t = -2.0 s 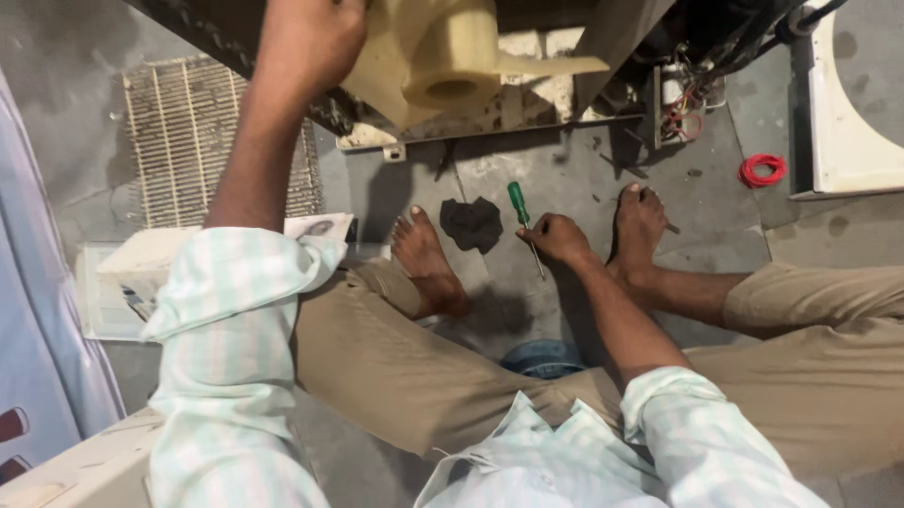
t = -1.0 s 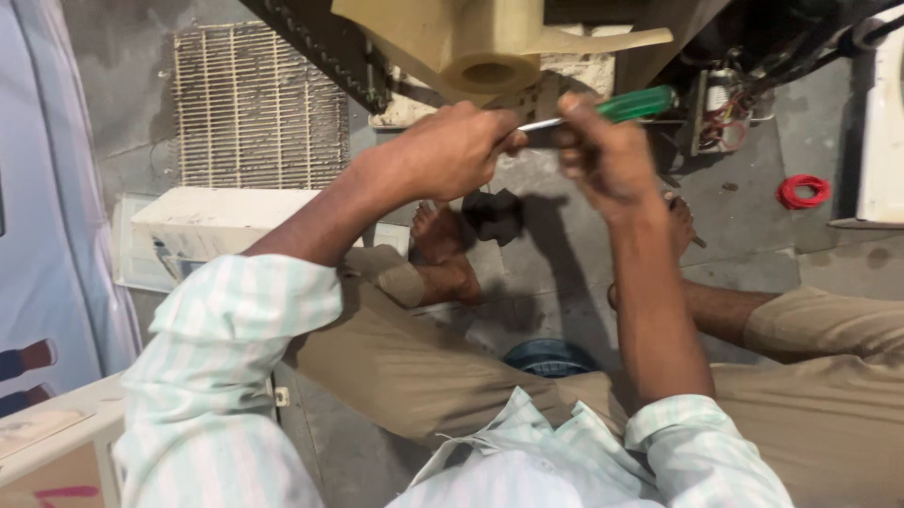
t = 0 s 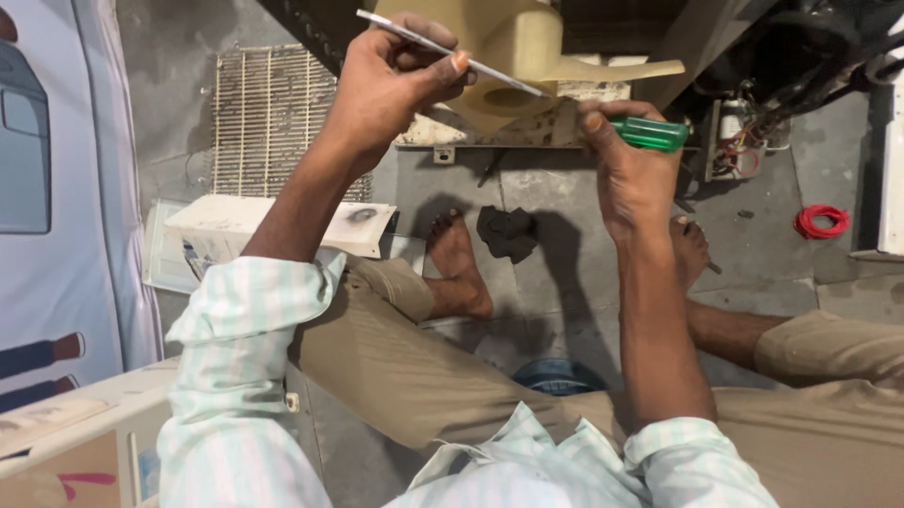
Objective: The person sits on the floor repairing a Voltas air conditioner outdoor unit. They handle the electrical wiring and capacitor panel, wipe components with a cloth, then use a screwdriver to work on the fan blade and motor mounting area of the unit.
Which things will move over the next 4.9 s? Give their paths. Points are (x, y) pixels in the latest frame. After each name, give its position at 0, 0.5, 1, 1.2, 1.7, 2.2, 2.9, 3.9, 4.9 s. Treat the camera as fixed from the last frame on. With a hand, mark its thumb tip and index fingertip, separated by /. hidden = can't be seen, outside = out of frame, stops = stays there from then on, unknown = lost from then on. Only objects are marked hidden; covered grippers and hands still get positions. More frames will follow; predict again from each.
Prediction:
green-handled screwdriver: (636, 131) (577, 112) (521, 131) (511, 119) (489, 141) (480, 122) (472, 116) (470, 151) (483, 137)
cream plastic fan blade: (511, 42) (511, 42) (511, 42) (511, 42) (526, 13) (511, 24) (516, 13) (526, 18) (513, 18)
left hand: (456, 61)/(448, 46) (464, 57)/(468, 46) (502, 93)/(509, 83) (492, 102)/(490, 86) (401, 15)/outside (392, 19)/outside (397, 13)/outside (412, 12)/outside outside/(424, 14)
right hand: (596, 114)/(607, 102) (592, 132)/(606, 107) (551, 140)/(530, 157) (542, 143)/(522, 147) (500, 161)/(494, 141) (486, 147)/(489, 121) (475, 144)/(477, 120) (467, 167)/(466, 142) (488, 158)/(487, 137)

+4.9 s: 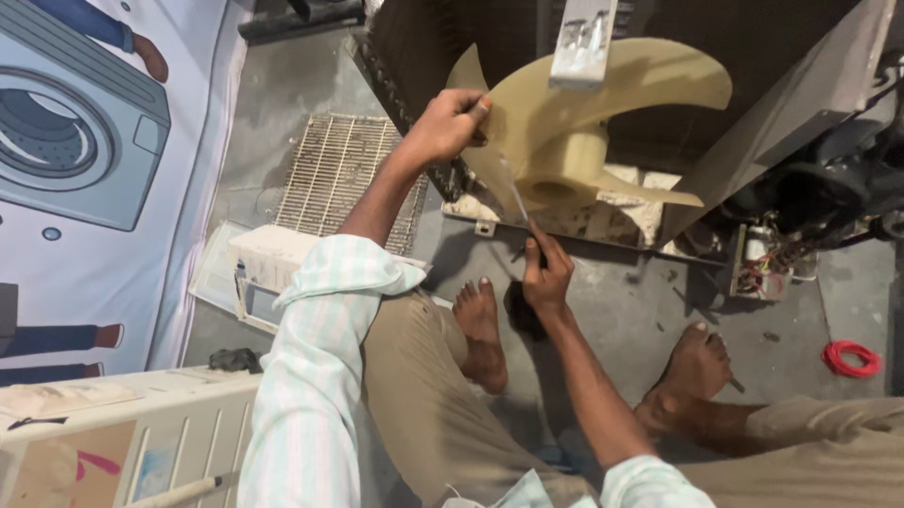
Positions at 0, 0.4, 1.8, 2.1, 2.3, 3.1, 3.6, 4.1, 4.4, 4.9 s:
green-handled screwdriver: (525, 219) (523, 191) (575, 186) (555, 195) (552, 195) (626, 167) (626, 161) (646, 156) (658, 157) (656, 145)
left hand: (490, 102)/(494, 117) (494, 104)/(500, 118) (494, 102)/(494, 109) (492, 103)/(495, 112) (492, 104)/(494, 109) (480, 115)/(481, 108) (487, 112)/(496, 62) (479, 114)/(482, 76) stops
right hand: (527, 237)/(529, 219) (528, 225)/(532, 204) (563, 201)/(575, 177) (552, 205)/(563, 180) (546, 208)/(555, 187) (606, 186)/(632, 160) (609, 186)/(629, 161) (622, 185)/(644, 164) (633, 190)/(655, 168) (639, 181)/(656, 154)

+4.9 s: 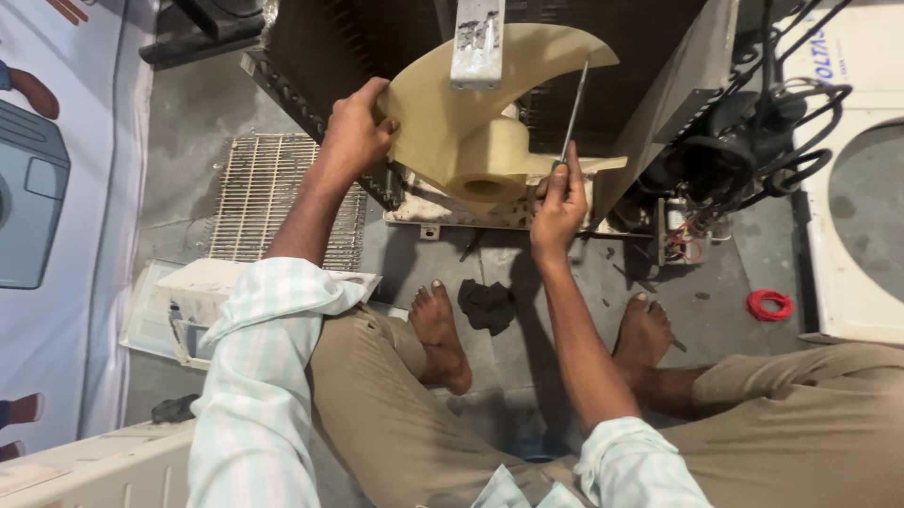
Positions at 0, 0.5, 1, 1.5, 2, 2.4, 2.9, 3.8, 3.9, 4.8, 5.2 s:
green-handled screwdriver: (569, 134) (571, 138) (575, 139) (560, 134) (557, 139) (555, 136) (572, 136) (552, 139) (518, 141) (528, 143) (510, 152)
right hand: (559, 170)/(571, 142) (564, 171)/(573, 146) (569, 169)/(576, 142) (559, 168)/(565, 139) (561, 170)/(562, 142) (562, 168)/(557, 139) (575, 169)/(574, 142) (556, 172)/(555, 142) (529, 171)/(527, 141) (535, 172)/(534, 142) (516, 173)/(513, 143)

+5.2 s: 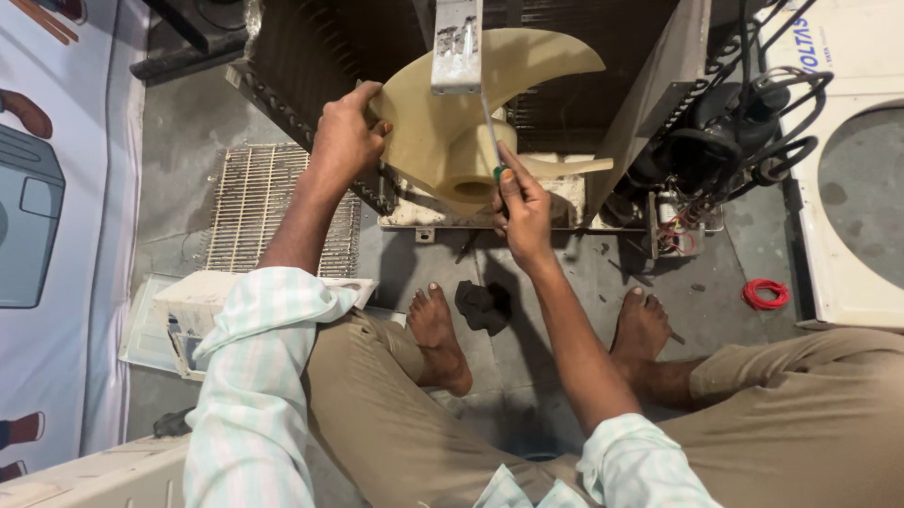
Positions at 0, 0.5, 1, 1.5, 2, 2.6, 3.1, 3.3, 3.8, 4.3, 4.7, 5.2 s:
green-handled screwdriver: (496, 152) (522, 130) (515, 150) (480, 163) (516, 149) (471, 173) (489, 183) (480, 176) (483, 188) (533, 180) (540, 175) (488, 195)
cream plastic fan blade: (480, 123) (479, 122) (479, 126) (481, 125) (480, 128) (479, 133) (477, 131) (477, 132) (468, 139) (475, 139) stops
left hand: (386, 128)/(379, 85) (390, 125)/(385, 82) (395, 124)/(397, 74) (403, 118)/(416, 56) (398, 121)/(424, 55) (414, 116)/(436, 48) (410, 90)/(425, 63) (410, 91)/(427, 66) (408, 69)/(438, 79) (464, 179)/(445, 130) (502, 141)/(497, 96) (439, 96)/(443, 88)
right hand: (503, 172)/(499, 143) (529, 168)/(531, 139) (522, 172)/(519, 143) (491, 183)/(487, 154) (523, 183)/(522, 157) (488, 201)/(479, 176) (503, 195)/(494, 173) (499, 197)/(489, 175) (508, 208)/(489, 192) (553, 196)/(532, 181) (544, 195)/(528, 193) (491, 208)/(489, 194)

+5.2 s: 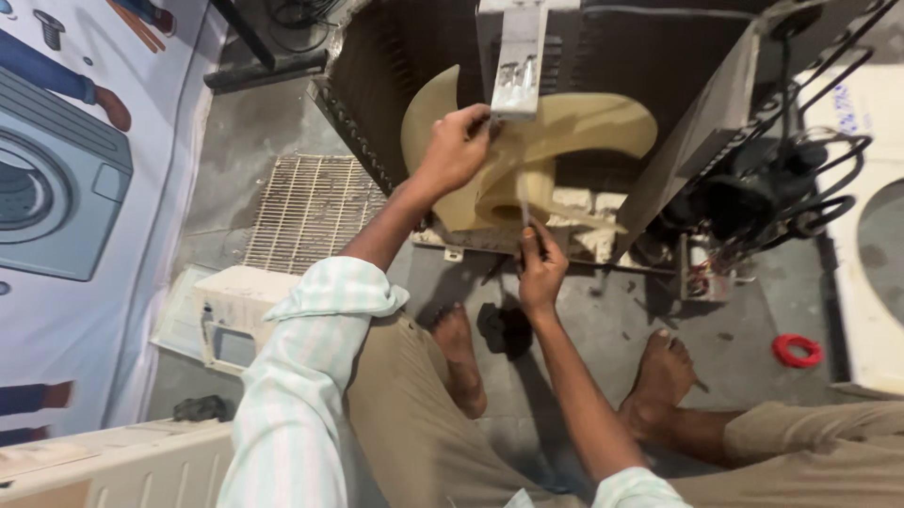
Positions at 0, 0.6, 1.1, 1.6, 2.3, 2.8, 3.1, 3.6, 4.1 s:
green-handled screwdriver: (525, 219) (521, 213) (506, 226) (492, 238) (499, 229) (497, 226) (493, 233) stops
left hand: (493, 123)/(497, 116) (443, 123)/(439, 135) (433, 128)/(428, 137) (428, 136)/(424, 132) (427, 139)/(425, 132) (426, 139)/(426, 128) (428, 139)/(427, 132) (432, 138)/(433, 131) (441, 134)/(443, 125)
right hand: (528, 231)/(526, 218) (525, 236)/(520, 223) (510, 239)/(510, 227) (496, 242)/(497, 230) (504, 239)/(501, 227) (507, 242)/(499, 230) (501, 243)/(494, 239) (494, 254)/(500, 236) (489, 251)/(497, 232)

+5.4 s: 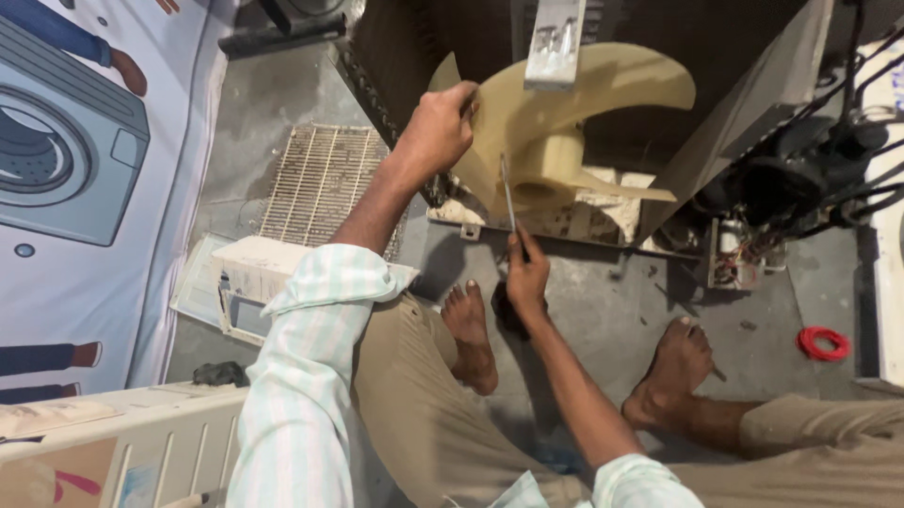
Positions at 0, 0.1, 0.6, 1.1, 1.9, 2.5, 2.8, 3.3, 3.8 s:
left hand: (474, 105)/(477, 91) (473, 105)/(477, 91) (475, 105)/(480, 92) (473, 105)/(479, 91) (473, 107)/(477, 91) (475, 108)/(477, 94) (472, 137)/(475, 122) (475, 159)/(476, 122) (479, 154)/(478, 124)

